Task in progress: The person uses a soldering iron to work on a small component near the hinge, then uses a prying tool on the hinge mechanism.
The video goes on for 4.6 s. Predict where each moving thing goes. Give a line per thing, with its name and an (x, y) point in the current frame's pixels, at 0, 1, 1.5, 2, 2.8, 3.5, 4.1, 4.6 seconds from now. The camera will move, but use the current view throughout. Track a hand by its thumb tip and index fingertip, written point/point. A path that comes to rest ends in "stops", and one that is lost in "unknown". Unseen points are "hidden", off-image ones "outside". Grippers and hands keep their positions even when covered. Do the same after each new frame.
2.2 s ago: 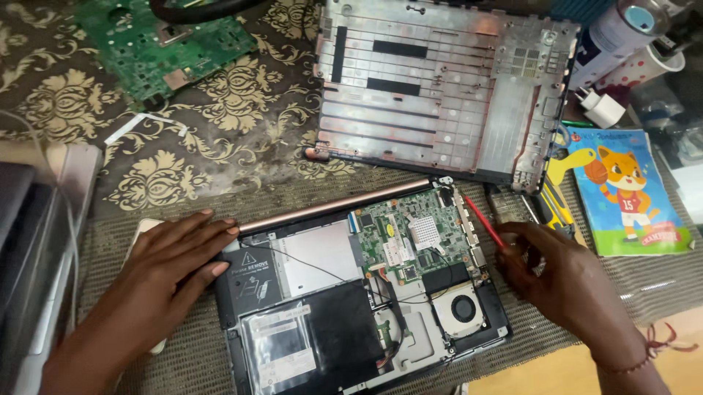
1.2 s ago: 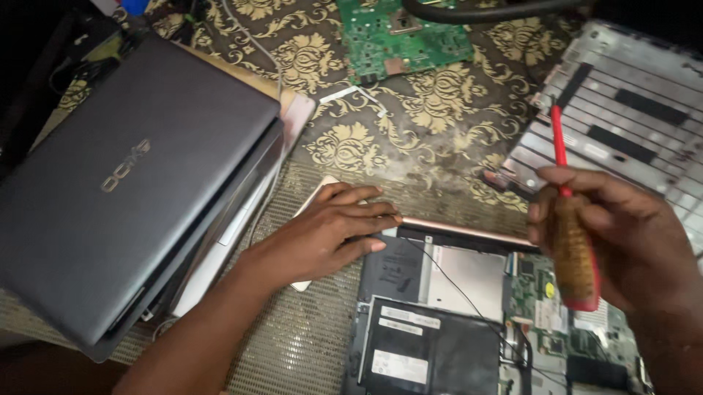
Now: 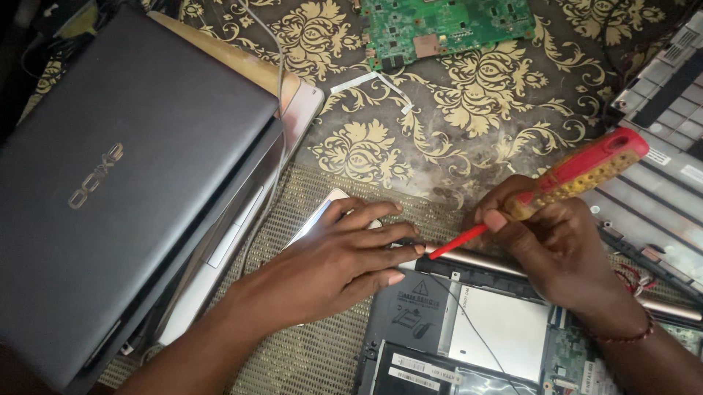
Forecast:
left hand: (400, 288)/(425, 259) (403, 293)/(421, 262) (402, 291)/(421, 270) (404, 293)/(423, 269) (403, 291)/(422, 268) (404, 294)/(422, 272) (401, 304)/(420, 279) (407, 303)/(424, 275)
right hand: (489, 221)/(489, 250) (490, 221)/(484, 241) (484, 225)/(480, 248) (492, 217)/(486, 236) (490, 220)/(526, 266) (481, 224)/(478, 252) (482, 224)/(478, 242) (491, 222)/(489, 241)

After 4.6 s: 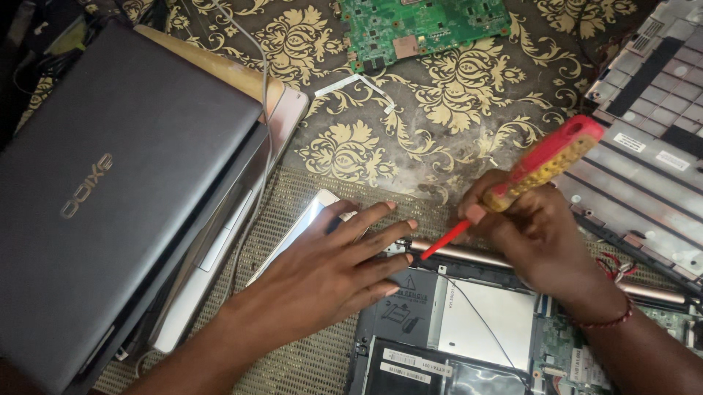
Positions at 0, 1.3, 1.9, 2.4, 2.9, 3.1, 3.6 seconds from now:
red screwdriver with worn yellow handle: (511, 188) hidden outside outside stops
left hand: (394, 298)/(410, 270) (396, 300)/(421, 253) (391, 298)/(417, 258) (391, 294)/(420, 258) (386, 291)/(414, 258) stops

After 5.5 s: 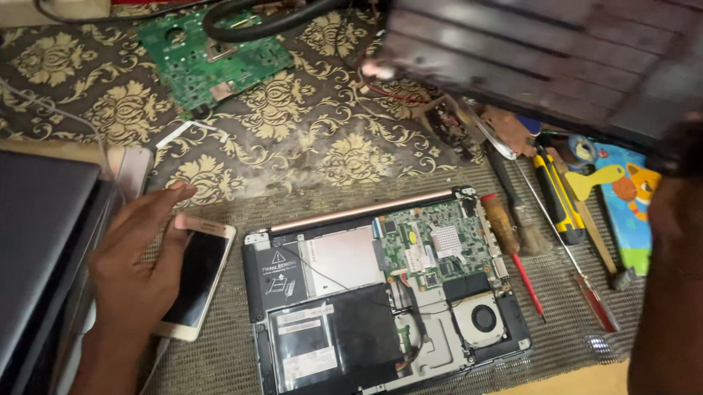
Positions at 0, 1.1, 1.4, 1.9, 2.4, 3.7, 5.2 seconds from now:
laptop bottom cover: (555, 64) (297, 111) (303, 130) stops
metal table knife: (485, 129) (485, 129) (485, 129) (472, 103) (479, 111) (474, 79) (483, 75)
left hand: (180, 223)/(184, 194) (203, 232)/(214, 203) (210, 234)/(217, 206) (220, 238)/(227, 209) (222, 242)/(230, 213) (229, 246)/(235, 216) (229, 243)/(243, 224)
right hand: outside (423, 150)/(420, 119) (478, 119)/(463, 108) (484, 107)/(481, 117) (489, 112)/(482, 114) (481, 118)/(497, 107) (498, 96)/(493, 77)

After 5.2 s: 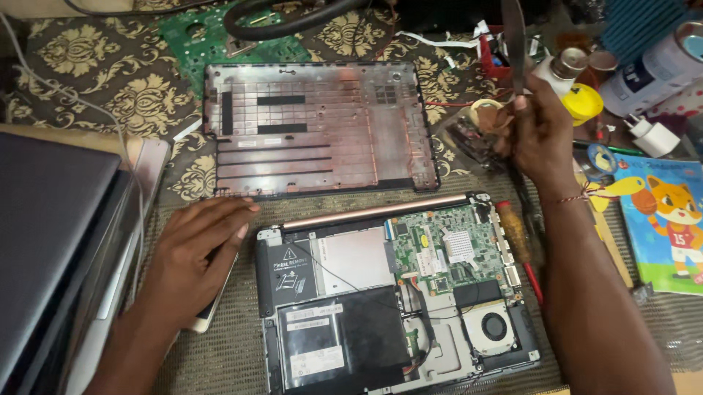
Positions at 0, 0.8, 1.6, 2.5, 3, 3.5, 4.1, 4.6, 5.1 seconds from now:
metal table knife: (518, 77) (545, 60) (369, 154) (335, 173) (333, 183) (334, 187) (339, 183) (337, 191) (332, 192)
left hand: (244, 237)/(258, 218) (244, 241)/(257, 219) (260, 226)/(268, 197) (274, 231)/(280, 227) (273, 231)/(274, 230) (279, 241)/(278, 229) stops
right hand: (519, 100)/(514, 81) (529, 93)/(523, 70) (391, 145)/(390, 141) (330, 170)/(332, 181) (328, 184)/(328, 195) (327, 197)/(324, 212) (337, 182)/(333, 191) (332, 194)/(326, 203) (327, 198)/(320, 202)

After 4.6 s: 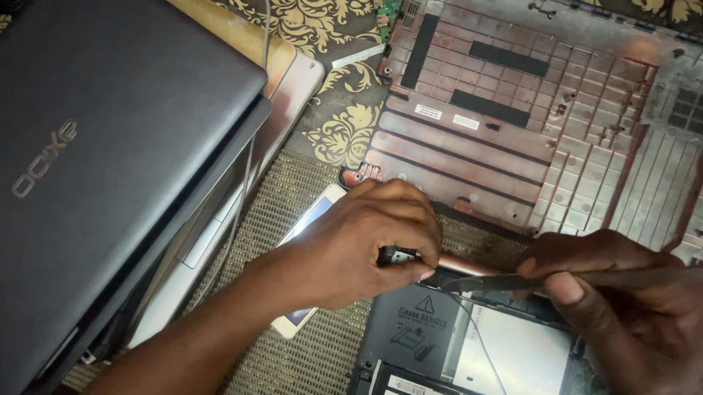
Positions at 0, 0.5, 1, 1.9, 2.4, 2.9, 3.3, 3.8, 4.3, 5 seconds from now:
metal table knife: (571, 280) (557, 272) (546, 279) (545, 281) (544, 289) (550, 313) (551, 310) (550, 312) (549, 300) (564, 290)
right hand: (555, 277)/(528, 275) (539, 275)/(513, 263) (538, 276)/(514, 270) (540, 277)/(514, 270) (570, 294)/(533, 282) (517, 320)/(519, 324) (514, 312)/(512, 308) (519, 312)/(512, 322) (515, 303)/(507, 308) (532, 299)/(518, 303)

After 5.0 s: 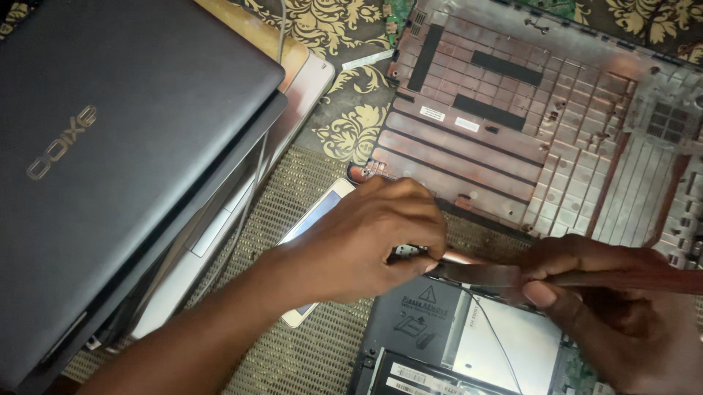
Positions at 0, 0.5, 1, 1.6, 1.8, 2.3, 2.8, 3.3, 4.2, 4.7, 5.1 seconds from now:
metal table knife: (558, 279) (621, 277) (581, 307) (529, 317) (531, 320) (532, 314) (530, 304) (531, 300) (512, 288) (515, 279) (627, 259)
left hand: (434, 277)/(434, 273) (441, 273)/(438, 272) (443, 278)/(439, 276) (441, 280)/(436, 276) (444, 279)/(437, 277) (445, 284)/(444, 276) (450, 285)/(445, 278) (443, 285)/(444, 278) (427, 287)/(438, 282) (444, 284)/(443, 276) (442, 283)/(441, 281)
right hand: (529, 287)/(515, 292) (643, 288)/(634, 237) (532, 307)/(546, 301) (484, 333)/(489, 319) (489, 335)/(490, 325) (492, 319)/(499, 311) (504, 318)/(501, 310) (497, 316)/(493, 284) (492, 304)/(490, 306) (487, 297)/(507, 297) (644, 248)/(576, 252)

